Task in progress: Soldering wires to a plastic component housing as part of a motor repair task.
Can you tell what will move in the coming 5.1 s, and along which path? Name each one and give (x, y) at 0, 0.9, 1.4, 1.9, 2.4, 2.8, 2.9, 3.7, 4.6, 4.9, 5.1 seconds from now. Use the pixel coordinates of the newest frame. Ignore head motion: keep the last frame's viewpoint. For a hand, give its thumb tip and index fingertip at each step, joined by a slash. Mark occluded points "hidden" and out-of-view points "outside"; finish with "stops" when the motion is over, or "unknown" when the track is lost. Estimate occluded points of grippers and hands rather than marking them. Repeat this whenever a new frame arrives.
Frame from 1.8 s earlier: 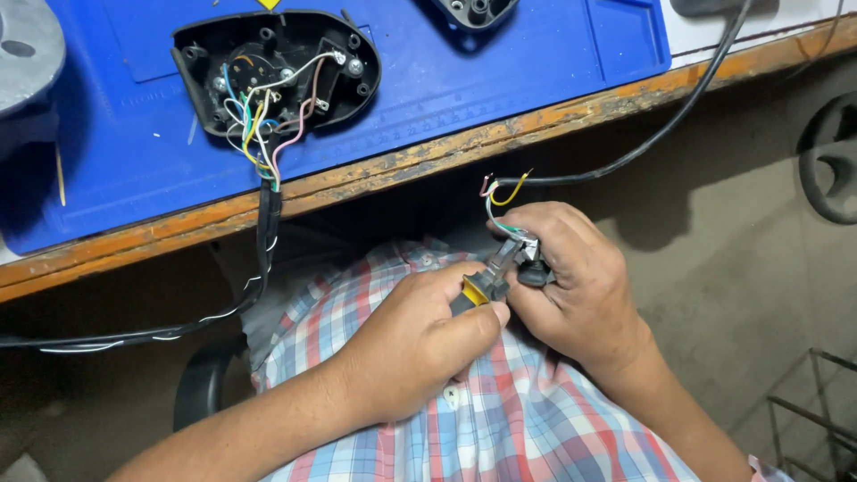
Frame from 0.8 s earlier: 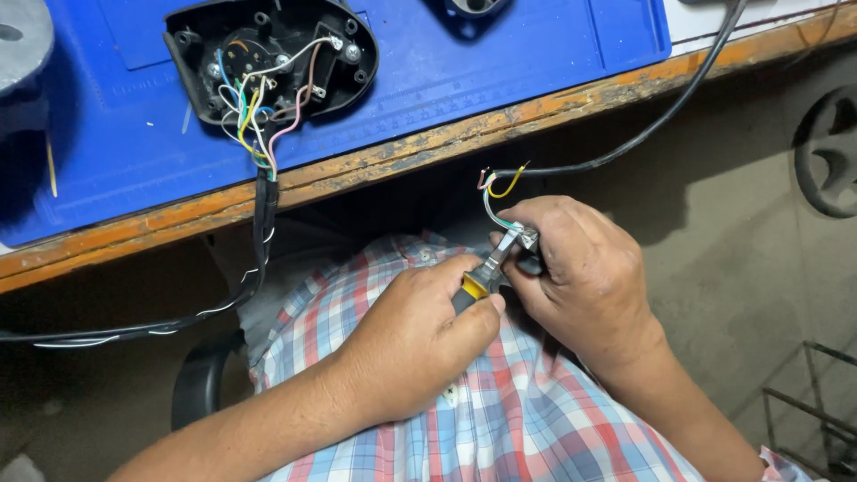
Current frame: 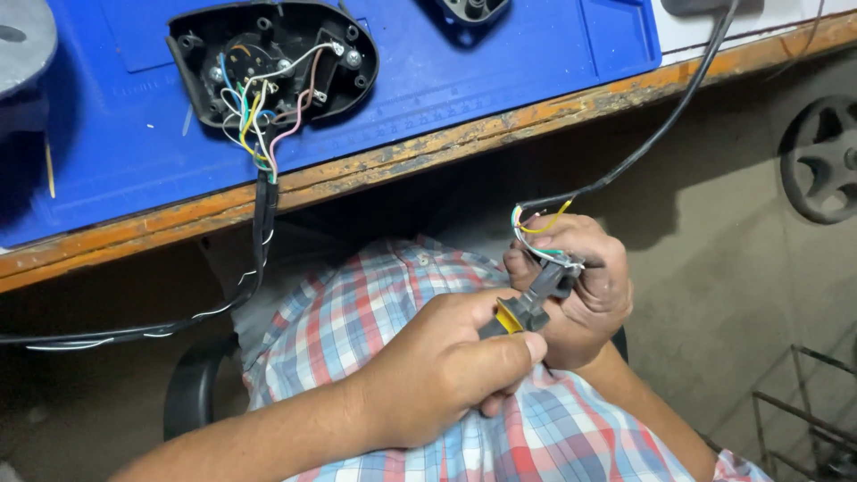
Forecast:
yellow and black pliers: (522, 309) (491, 281) (490, 280) (489, 278) (487, 280) (485, 279) (483, 278) (482, 283) (484, 276) (487, 274) (466, 282)
small yellow-handled wire cutter: (568, 278) (590, 261) (592, 266) (588, 266) (540, 265) (535, 260) (533, 259) (525, 256) (696, 242) (596, 247) (600, 239)
black cable with stripped coloured wires: (640, 151) (629, 151) (631, 154) (632, 149) (630, 150) (626, 152) (623, 151) (620, 157) (639, 160) (645, 149) (646, 140)
left hand: (537, 346)/(511, 376) (502, 315)/(475, 329) (499, 307)/(506, 319) (501, 301)/(475, 326) (503, 304)/(475, 325) (502, 301)/(477, 320) (501, 298)/(477, 320) (515, 303)/(489, 359) (518, 285)/(494, 335) (511, 298)/(517, 296) (481, 309)/(487, 228)
right hand: (512, 254)/(545, 248) (539, 237)/(547, 242) (543, 235)/(554, 238) (541, 238)/(550, 239) (522, 257)/(522, 238) (528, 252)/(522, 237) (528, 250)/(523, 237) (520, 236)/(509, 221) (667, 220)/(685, 207) (557, 244)/(562, 198) (564, 243)/(563, 193)

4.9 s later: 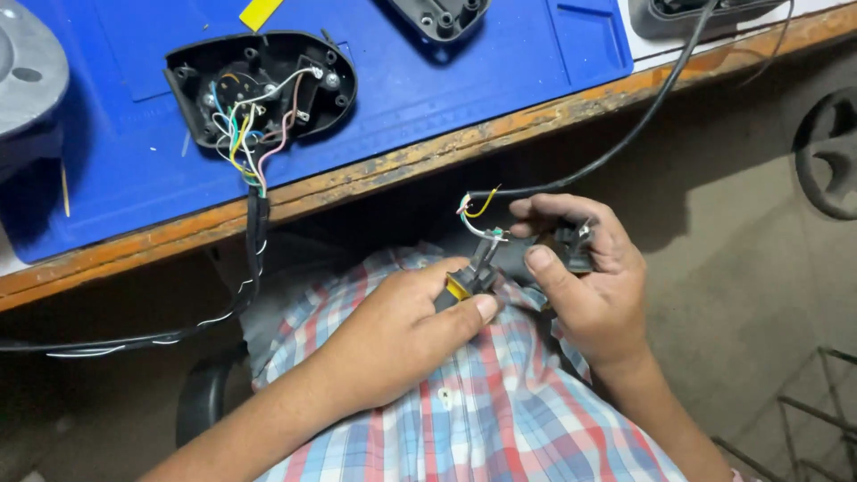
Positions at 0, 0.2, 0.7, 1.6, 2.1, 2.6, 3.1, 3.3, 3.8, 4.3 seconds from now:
yellow and black pliers: (467, 280) (451, 288) (352, 330) outside outside hidden hidden hidden hidden outside
small yellow-handled wire cutter: (570, 250) (572, 243) (626, 219) outside outside hidden hidden hidden hidden outside
black cable with stripped coloured wires: (609, 155) (613, 147) (628, 121) stops
black switch housing with coloured wires: (261, 88) (261, 88) (261, 88) (261, 88) (261, 88) (261, 88) (256, 104) (256, 102) (200, 96) (212, 110)
left hand: (489, 302)/(498, 301) (464, 313)/(471, 236) (379, 352)/(390, 293) (510, 407)/(540, 305) (329, 391)/(339, 325) (198, 318)/(178, 289) (204, 197)/(166, 191) (211, 193)/(176, 190) (193, 189)/(176, 184) (193, 213)/(186, 189)
right hand: (533, 249)/(538, 205) (537, 247)/(536, 200) (590, 220)/(594, 166) outside outside (564, 202)/(578, 162) (329, 132)/(338, 73) (324, 120)/(339, 59) (364, 111)/(379, 57) (333, 122)/(346, 68)

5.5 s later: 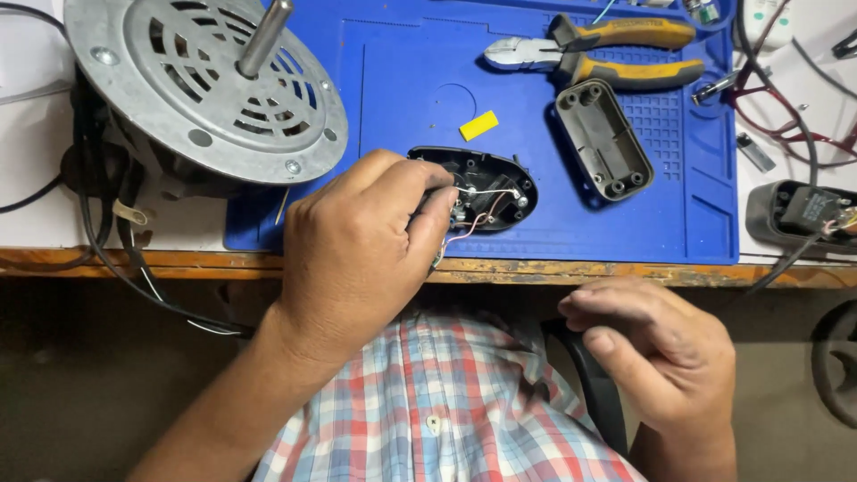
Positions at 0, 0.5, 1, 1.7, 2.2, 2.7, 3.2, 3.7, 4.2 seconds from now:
black cable with stripped coloured wires: (766, 280) (766, 280) (766, 280) (766, 280) (766, 280) (670, 304) (665, 328) (595, 286) (550, 281)
small black box with capacitor: (806, 217) (806, 217) (806, 217) (806, 217) (806, 217) (806, 217) (817, 212) (773, 216) (746, 215)
left hand: (445, 188)/(441, 188) (460, 235)/(461, 216) (442, 216)/(444, 187) (446, 253)/(428, 220) (410, 244)/(409, 221) (381, 259)/(383, 240) (526, 381)/(520, 320) (487, 307)/(479, 292) (457, 300)/(448, 290)
right hand: (584, 323)/(575, 297) (535, 211)/(545, 167) (535, 199)/(535, 165) (538, 209)/(541, 170) (674, 268)/(657, 239) (631, 312)/(634, 327) (666, 334)/(621, 322) (609, 289)/(553, 308) (564, 324)/(553, 294)

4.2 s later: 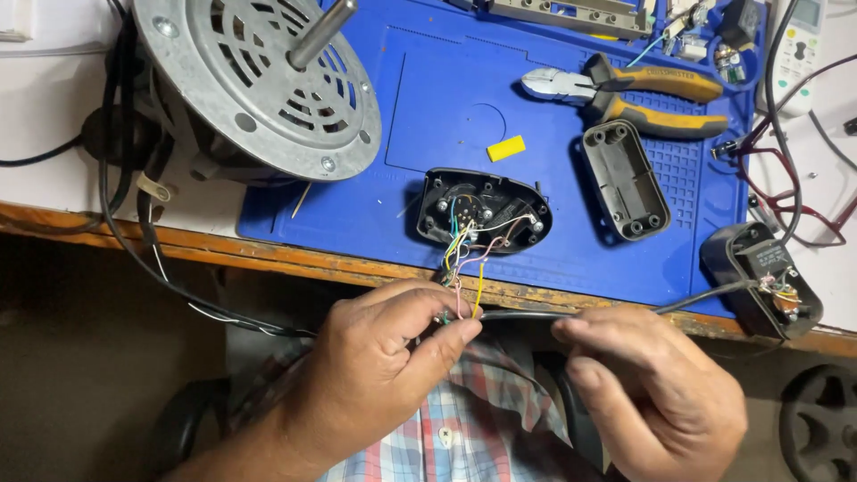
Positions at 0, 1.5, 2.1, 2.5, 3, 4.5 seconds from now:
black cable with stripped coloured wires: (562, 315) (520, 307) (536, 307) (546, 273) (527, 252) (599, 313)
left hand: (471, 323)/(463, 311) (476, 318)/(471, 318) (490, 330)/(484, 332) (485, 298)/(486, 292) (477, 285)/(483, 291) (482, 300)/(474, 297)
right hand: (576, 361)/(567, 329) (544, 321)/(554, 291) (533, 316)/(534, 322) (583, 265)/(580, 274) (526, 222)/(522, 210) (587, 320)/(594, 310)

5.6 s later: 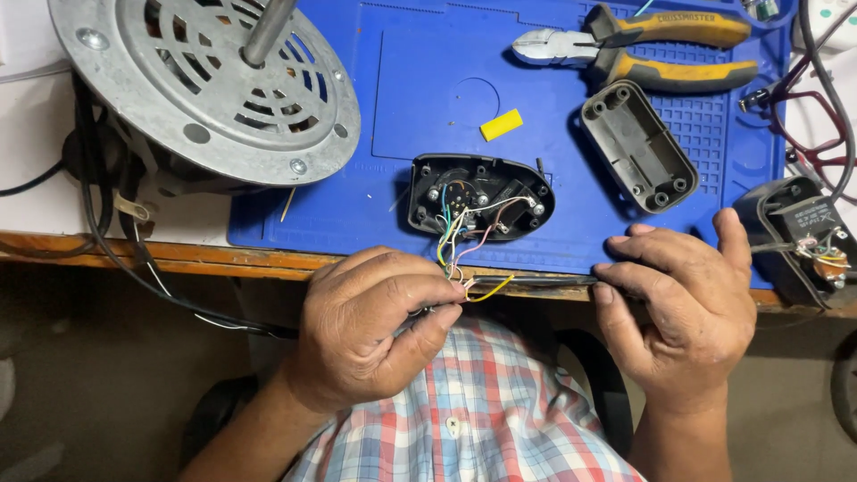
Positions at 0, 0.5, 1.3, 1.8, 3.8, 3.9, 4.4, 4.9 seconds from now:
black cable with stripped coloured wires: (576, 281) (576, 276) (574, 283) (636, 291) hidden hidden (660, 294) (660, 294)
yellow and blue soldering iron: hidden hidden hidden hidden outside outside hidden (797, 252)
left hand: (457, 304)/(456, 293) (430, 282)/(436, 258) (449, 278)/(453, 265) (451, 280)/(472, 267) unknown
right hand: (604, 274)/(602, 277) (604, 273)/(605, 279) (595, 290)/(599, 290) (473, 290)/(479, 281) outside outside unknown

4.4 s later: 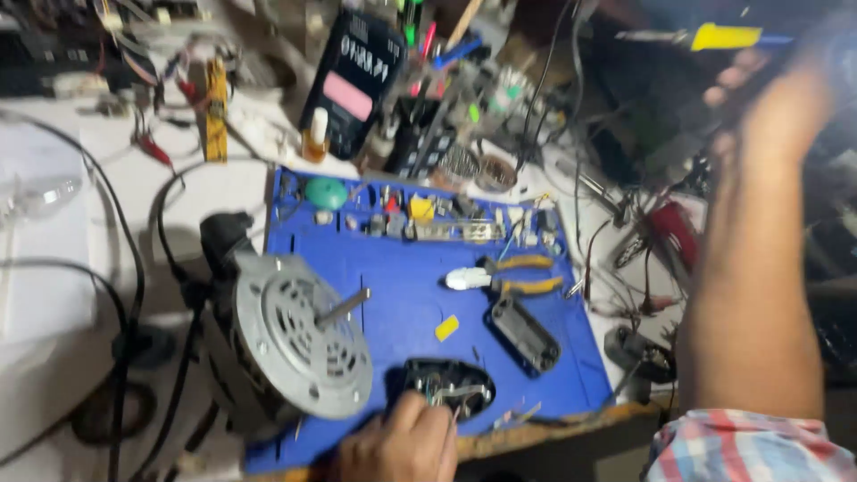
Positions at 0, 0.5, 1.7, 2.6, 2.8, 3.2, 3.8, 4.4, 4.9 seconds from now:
yellow and blue soldering iron: (723, 37) (633, 393) outside outside outside outside outside outside (629, 466)
left hand: (450, 415)/(437, 445) (448, 423)/(441, 449) (449, 426)/(450, 445) (453, 424)/(449, 451) (454, 424)/(448, 453) (456, 423)/(449, 453) (456, 423)/(449, 455) (448, 421)/(448, 432) (464, 420)/(459, 414)
right hand: (819, 40)/(750, 53) (711, 403)/(688, 375) outside outside outside outside outside outside outside

